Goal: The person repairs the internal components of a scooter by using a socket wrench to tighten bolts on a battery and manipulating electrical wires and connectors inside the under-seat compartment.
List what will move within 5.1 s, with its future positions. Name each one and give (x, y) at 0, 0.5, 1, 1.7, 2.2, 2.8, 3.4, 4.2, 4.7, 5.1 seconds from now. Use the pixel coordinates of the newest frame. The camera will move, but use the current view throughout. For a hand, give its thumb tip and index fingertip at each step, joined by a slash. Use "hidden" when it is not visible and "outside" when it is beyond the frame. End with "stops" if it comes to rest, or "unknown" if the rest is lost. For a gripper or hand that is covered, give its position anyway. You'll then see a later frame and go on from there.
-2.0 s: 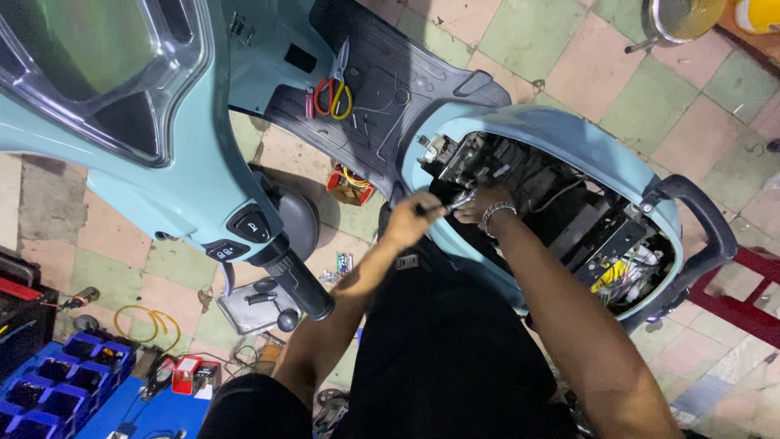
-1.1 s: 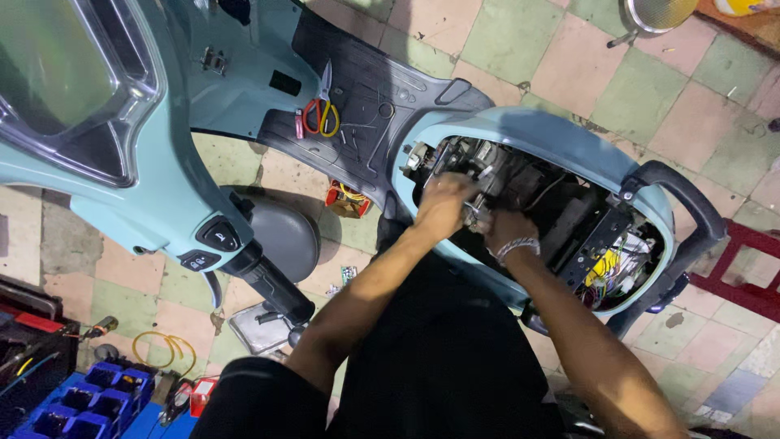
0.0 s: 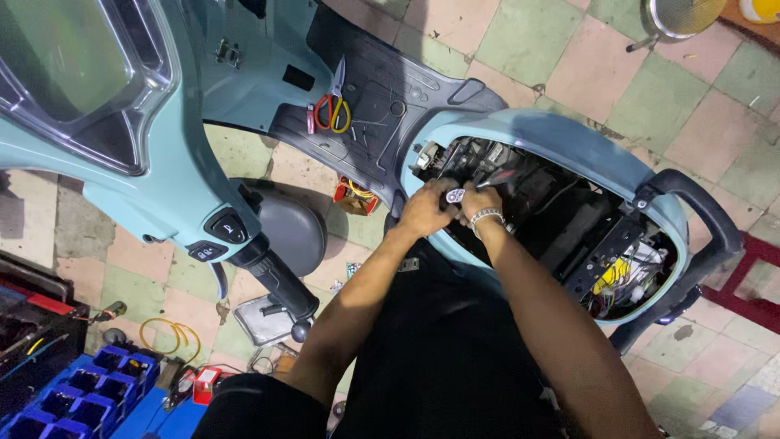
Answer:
ratchet socket wrench with red and black handle: (480, 187) (449, 199) (446, 210) (477, 179) (447, 194) (472, 220) (458, 165) (457, 213) (436, 196) (463, 154)
left hand: (451, 209)/(453, 184) (460, 188)/(464, 189) (463, 176)/(448, 183) (431, 182)/(432, 159) (446, 196)/(458, 191) (448, 221)/(454, 218) (463, 181)/(456, 157) (460, 215)/(461, 212) (428, 195)/(421, 197) (477, 179)/(458, 154)
right hand: (468, 183)/(460, 203) (479, 193)/(463, 215) (475, 196)/(477, 168) (460, 179)/(463, 199) (479, 190)/(498, 193) (456, 190)/(470, 189) (459, 192)/(449, 202) (442, 182)/(446, 172) (467, 180)/(465, 181) (476, 186)/(472, 178)

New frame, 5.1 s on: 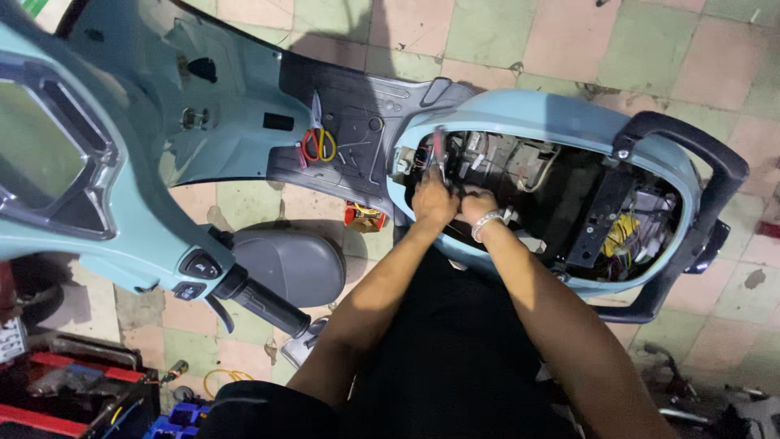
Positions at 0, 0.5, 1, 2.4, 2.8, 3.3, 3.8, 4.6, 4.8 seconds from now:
ratchet socket wrench with red and black handle: (440, 165) (462, 195) (434, 217) (451, 184) (442, 196) (421, 157) (423, 158) (452, 192) (430, 219)
left hand: (455, 186)/(432, 166) (440, 195)/(449, 188) (430, 205)/(429, 192) (436, 199)/(428, 183) (442, 193)/(434, 180) (434, 190)/(433, 187) (436, 199)/(439, 189) (447, 197)/(438, 184) (445, 202)/(436, 194)
right hand: (463, 192)/(458, 185) (464, 195)/(475, 191) (430, 231)/(434, 237) (463, 183)/(465, 176) (436, 222)/(447, 220) (469, 178)/(453, 145) (433, 170)/(426, 159) (454, 219)/(456, 215) (426, 220)/(436, 218)

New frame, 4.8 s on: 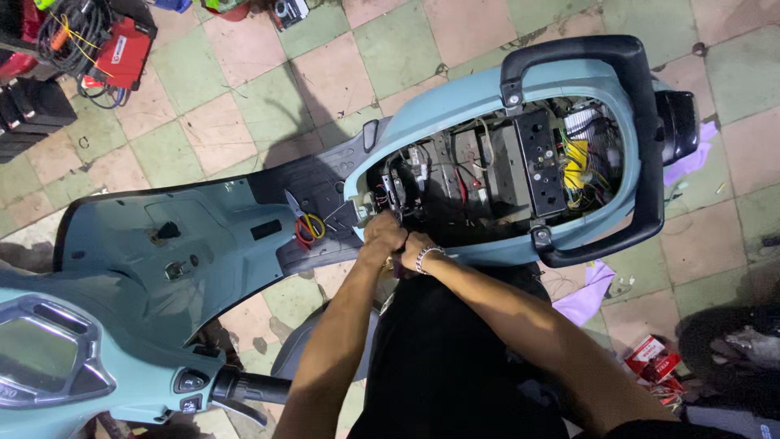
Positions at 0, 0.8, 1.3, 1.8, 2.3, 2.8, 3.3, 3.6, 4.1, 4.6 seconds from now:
ratchet socket wrench with red and black handle: (396, 250) (375, 206) (399, 204) (401, 230) (410, 229) (369, 219) (371, 228) (371, 234) (395, 232) (416, 230)
left hand: (401, 227)/(392, 224) (397, 230)/(397, 222) (401, 235)/(407, 223) (403, 221)/(383, 216) (405, 233)/(393, 225) (397, 237)/(401, 219) (409, 244)/(404, 223) (413, 243)/(397, 225) (404, 222)/(391, 216) (401, 233)/(401, 228)
right hand: (390, 255)/(401, 246) (377, 200)/(366, 194) (410, 196)/(412, 193) (411, 244)/(413, 242) (418, 240)/(422, 233) (351, 221)/(346, 218) (344, 240)/(327, 231) (355, 225)/(338, 223) (359, 214)/(341, 196) (430, 240)/(441, 233)

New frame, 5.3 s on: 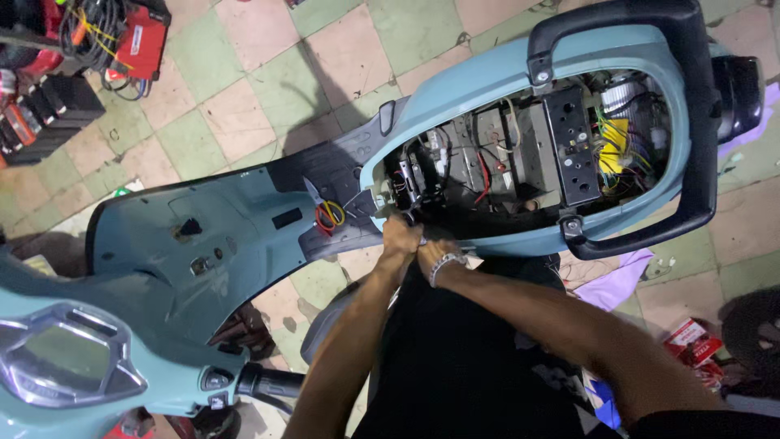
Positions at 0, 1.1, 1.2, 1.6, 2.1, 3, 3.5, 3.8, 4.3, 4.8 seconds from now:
ratchet socket wrench with red and black handle: (418, 240) (391, 226) (388, 226) (406, 216) (430, 204) (415, 229) (415, 239) (418, 245) (411, 230) (404, 214)
left hand: (419, 223)/(404, 217) (424, 221)/(408, 206) (415, 218)/(394, 204) (403, 204)/(398, 197) (405, 223)/(415, 208) (418, 216)/(422, 203) (408, 194)/(412, 200) (414, 214)/(410, 217) (408, 218)/(410, 214) (426, 214)/(419, 196)
right hand: (423, 260)/(423, 253) (357, 208)/(343, 205) (358, 209)/(343, 207) (360, 183)/(352, 171) (450, 217)/(451, 212) (415, 250)/(423, 247) (421, 253)/(428, 250) (423, 254)/(430, 256) (365, 177)/(354, 162) (354, 180)/(348, 173)

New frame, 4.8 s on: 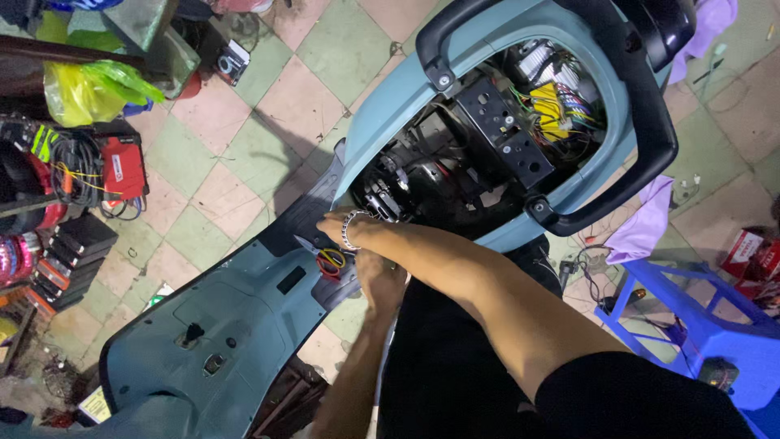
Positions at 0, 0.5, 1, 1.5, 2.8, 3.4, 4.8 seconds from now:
ratchet socket wrench with red and black handle: (394, 254) (381, 242) (405, 249) (403, 263) (406, 267) (374, 274) (404, 206)
left hand: (408, 251)/(395, 237) (396, 246)/(386, 231) (386, 256)/(397, 240) (391, 255)/(398, 247) (409, 248)/(403, 249) (377, 228)/(378, 231) (365, 218)/(368, 228)
right hand: (338, 236)/(331, 231) (351, 222)/(350, 203) (428, 260)/(433, 253) (422, 288)/(426, 284) (407, 285)/(417, 282) (414, 280)/(419, 281) (414, 194)/(414, 185)

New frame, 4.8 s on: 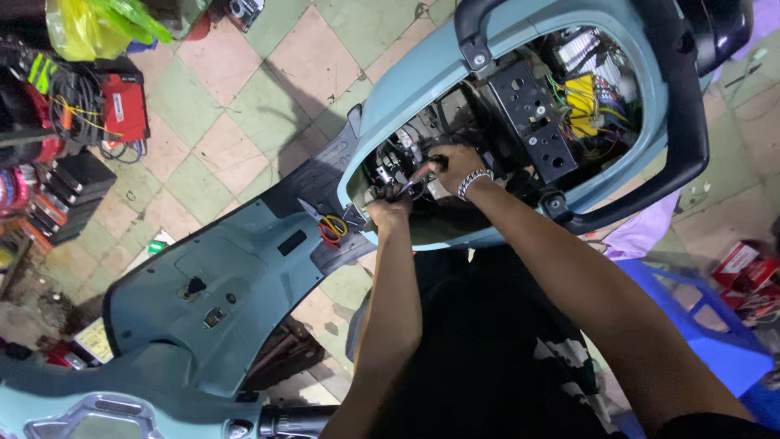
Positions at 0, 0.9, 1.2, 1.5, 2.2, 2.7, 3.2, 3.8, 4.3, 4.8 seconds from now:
ratchet socket wrench with red and black handle: (416, 177) (366, 187) (385, 182) (408, 177) (440, 183) (459, 186) (431, 197) (432, 196) (440, 195) (441, 208)
left hand: (371, 184)/(374, 195) (397, 189)/(395, 190) (425, 165)/(421, 149) (451, 180)/(449, 174) (406, 176)/(416, 172) (429, 164)/(432, 163) (422, 167)/(424, 159) (440, 197)/(451, 212) (449, 176)/(454, 184) (445, 180)/(450, 183)
right hand: (429, 166)/(430, 155) (422, 179)/(410, 166) (380, 153)/(374, 154) (393, 152)/(388, 140) (443, 195)/(453, 183) (440, 187)/(422, 172) (410, 209)/(417, 186) (404, 209)/(422, 189) (416, 206)/(429, 183) (420, 213)/(432, 197)

